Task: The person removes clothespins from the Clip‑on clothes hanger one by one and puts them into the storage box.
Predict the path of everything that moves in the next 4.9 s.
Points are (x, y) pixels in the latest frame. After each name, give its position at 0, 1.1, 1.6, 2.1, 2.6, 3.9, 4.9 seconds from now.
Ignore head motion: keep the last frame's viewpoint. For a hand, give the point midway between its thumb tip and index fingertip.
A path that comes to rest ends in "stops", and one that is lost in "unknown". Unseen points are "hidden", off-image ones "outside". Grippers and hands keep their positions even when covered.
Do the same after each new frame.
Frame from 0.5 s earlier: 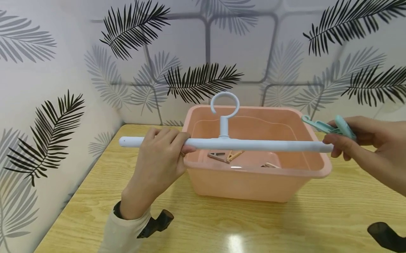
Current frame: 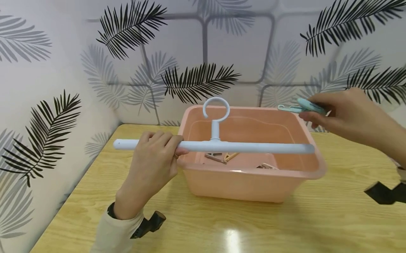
light blue clothes hanger: (215, 146) (217, 152) (219, 152) (224, 154) (225, 154) (226, 158) (232, 161)
teal clothespin: (303, 108) (255, 127) (244, 164) stops
left hand: (186, 143) (187, 146) (188, 147) (193, 148) (195, 148) (198, 148) (201, 154)
right hand: (299, 120) (250, 130) (252, 128) (262, 122) (279, 117) (295, 131) (293, 130)

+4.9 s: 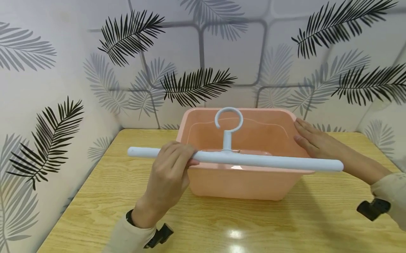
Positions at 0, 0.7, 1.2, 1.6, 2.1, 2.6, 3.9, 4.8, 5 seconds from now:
light blue clothes hanger: (228, 158) (228, 164) (226, 171) (227, 183) (231, 197) (241, 216) (239, 236) (240, 239) (241, 240)
left hand: (199, 152) (203, 155) (198, 163) (200, 173) (203, 187) (212, 203) (219, 222) (221, 227) (221, 228)

